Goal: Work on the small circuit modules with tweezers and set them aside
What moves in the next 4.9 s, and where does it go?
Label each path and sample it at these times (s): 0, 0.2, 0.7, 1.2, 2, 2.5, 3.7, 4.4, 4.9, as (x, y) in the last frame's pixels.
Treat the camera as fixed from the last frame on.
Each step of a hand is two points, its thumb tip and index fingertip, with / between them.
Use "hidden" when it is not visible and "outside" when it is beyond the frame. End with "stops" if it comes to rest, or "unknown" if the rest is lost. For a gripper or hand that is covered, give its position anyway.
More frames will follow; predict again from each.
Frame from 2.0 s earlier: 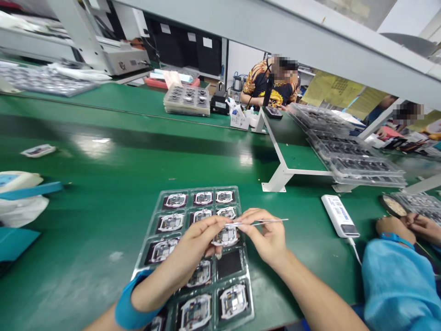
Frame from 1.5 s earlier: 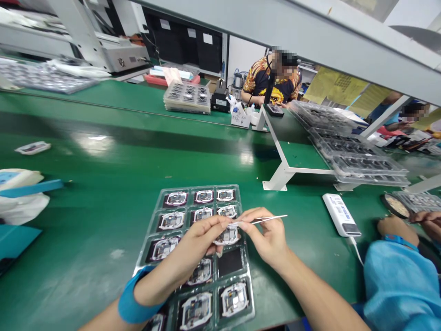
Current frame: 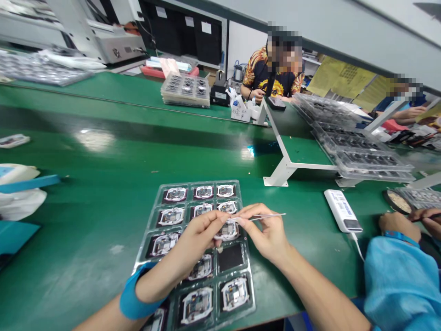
metal tweezers: (262, 216) (262, 216) (271, 204) (270, 201) (273, 210) (263, 222) (260, 213) (263, 228) (262, 217)
white circuit module: (227, 231) (227, 230) (232, 227) (232, 258) stops
white circuit module: (234, 293) (234, 293) (234, 293) (234, 293) (235, 233) (230, 232) (228, 231) (224, 234) (225, 234)
left hand: (234, 216)/(235, 222) (233, 216)/(235, 220) (241, 238)/(236, 220) (232, 267)/(235, 251) (241, 233)/(236, 226) (236, 227)/(235, 221) (230, 216)/(236, 217) (230, 221)/(235, 222) (231, 221)/(237, 223)
right hand: (238, 220)/(239, 221) (239, 219)/(240, 220) (252, 205)/(254, 203) (253, 201)/(254, 200) (253, 210)/(256, 209) (240, 222)/(241, 222) (239, 215)/(240, 215) (237, 229)/(239, 232) (239, 223)/(242, 222)

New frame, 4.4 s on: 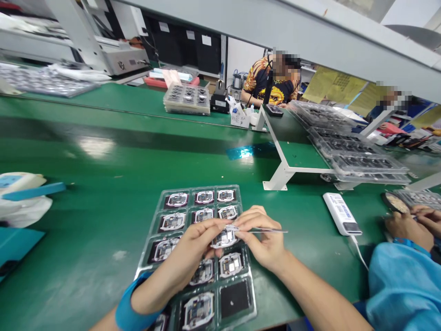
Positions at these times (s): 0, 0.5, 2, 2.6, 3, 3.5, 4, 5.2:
metal tweezers: (263, 231) (261, 220) (259, 226) (266, 212) (264, 215) (262, 216) (266, 209) (260, 222)
white circuit module: (225, 237) (226, 237) (225, 235) (230, 287) (234, 302) stops
white circuit module: (198, 310) (198, 310) (198, 310) (198, 310) (198, 310) (201, 314) (212, 282) (225, 235)
left hand: (230, 224)/(235, 226) (232, 225)/(237, 227) (231, 227)/(236, 224) (229, 298)/(237, 275) (215, 307)/(216, 290) (195, 310)/(195, 298) (210, 281)/(213, 281) (232, 220)/(239, 220)
right hand: (237, 232)/(239, 235) (239, 226)/(242, 225) (235, 229)/(237, 232) (247, 214)/(247, 212) (244, 218)/(246, 215) (242, 219)/(244, 216) (249, 209)/(251, 208) (237, 227)/(240, 227)

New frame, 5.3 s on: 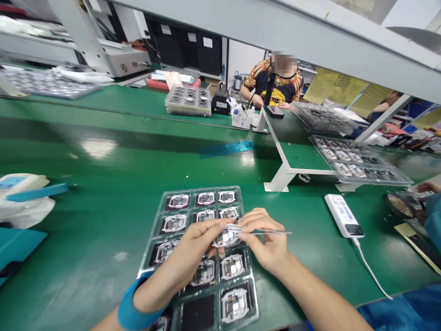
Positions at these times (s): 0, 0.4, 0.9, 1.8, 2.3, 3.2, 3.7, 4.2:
metal tweezers: (266, 232) (265, 231) (263, 218) (262, 219) (263, 219) (263, 221) (270, 212) (266, 215)
white circuit module: (227, 236) (226, 237) (228, 237) (227, 237) (232, 235) (232, 233) (210, 267) (201, 317)
left hand: (232, 222)/(239, 222) (231, 223)/(238, 224) (234, 226)/(240, 225) (235, 227)/(239, 227) (233, 228)/(239, 225) (236, 233)/(239, 223) (210, 274)/(214, 252) (202, 298)/(200, 281)
right hand: (239, 233)/(241, 235) (239, 231)/(241, 234) (242, 222)/(245, 223) (240, 226)/(244, 225) (242, 223)/(243, 223) (241, 225)/(241, 226) (253, 213)/(254, 213) (248, 216)/(250, 215)

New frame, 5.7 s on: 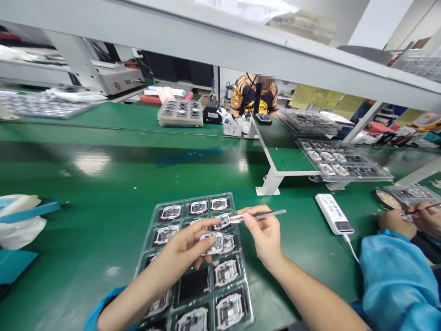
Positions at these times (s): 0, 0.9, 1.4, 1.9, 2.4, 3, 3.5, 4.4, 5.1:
metal tweezers: (260, 216) (250, 217) (249, 221) (247, 240) (250, 227) (246, 229) (247, 225) (247, 231) (249, 225)
left hand: (219, 236)/(222, 230) (223, 235)/(229, 225) (221, 229)/(229, 227) (220, 229)/(224, 233) (219, 231)/(225, 236) (223, 233)/(227, 237) (222, 233)/(224, 238) (221, 234)/(225, 234) (227, 246)/(224, 229)
right hand: (244, 216)/(248, 216) (238, 215)/(240, 218) (229, 225)/(232, 225) (226, 241)/(225, 242) (229, 233)/(231, 232) (227, 236)/(226, 237) (227, 233)/(229, 232) (226, 234)/(226, 236) (230, 229)/(232, 228)

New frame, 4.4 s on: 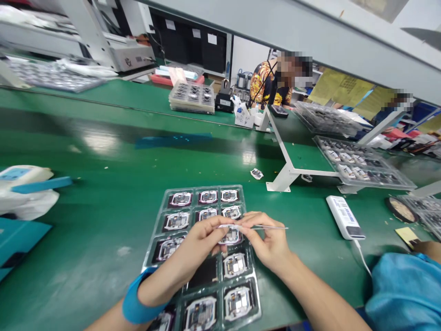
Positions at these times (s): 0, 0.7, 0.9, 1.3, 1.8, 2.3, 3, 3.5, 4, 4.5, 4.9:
metal tweezers: (264, 227) (266, 220) (272, 213) (270, 215) (271, 212) (269, 216) (266, 223) (265, 233) (262, 221) stops
white circuit module: (229, 234) (232, 231) (223, 230) (204, 273) stops
white circuit module: hidden hidden hidden (208, 240) (208, 240) (232, 230) (230, 236) (227, 237) (228, 236) (227, 236) (230, 234)
left hand: (235, 227)/(237, 227) (242, 240)/(238, 222) (228, 238)/(225, 223) (204, 276)/(205, 255) (211, 235)/(204, 236) (235, 224)/(241, 216) (233, 221)/(241, 220) (232, 223)/(238, 225) (233, 223)/(237, 228) (234, 224)/(235, 231) (234, 226)/(237, 226)
right hand: (241, 228)/(241, 230) (246, 223)/(247, 222) (253, 215)/(255, 213) (250, 217)/(253, 214) (251, 216)/(256, 212) (244, 220)/(250, 216) (240, 228)/(246, 227) (238, 234)/(241, 237) (239, 226)/(244, 225) (238, 227)/(242, 228) (241, 224)/(245, 223)

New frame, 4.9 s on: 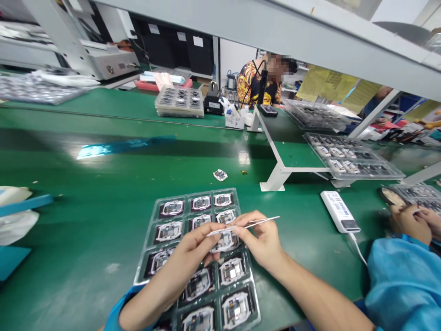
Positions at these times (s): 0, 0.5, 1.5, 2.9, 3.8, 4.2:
metal tweezers: (256, 223) (255, 229) (256, 225) (260, 221) (259, 234) (257, 241)
white circuit module: (223, 240) (222, 239) (198, 249) hidden hidden hidden
white circuit module: (201, 221) (201, 221) (200, 223) (225, 237) (220, 243) (220, 244)
left hand: (226, 232)/(230, 231) (224, 233)/(229, 228) (197, 230)/(196, 224) (223, 230)/(231, 224) (225, 227)/(230, 229) (225, 227)/(230, 232)
right hand: (233, 229)/(237, 229) (231, 234)/(233, 234) (235, 229)/(238, 226) (237, 225)/(241, 224) (231, 238)/(234, 239) (231, 242)/(231, 247)

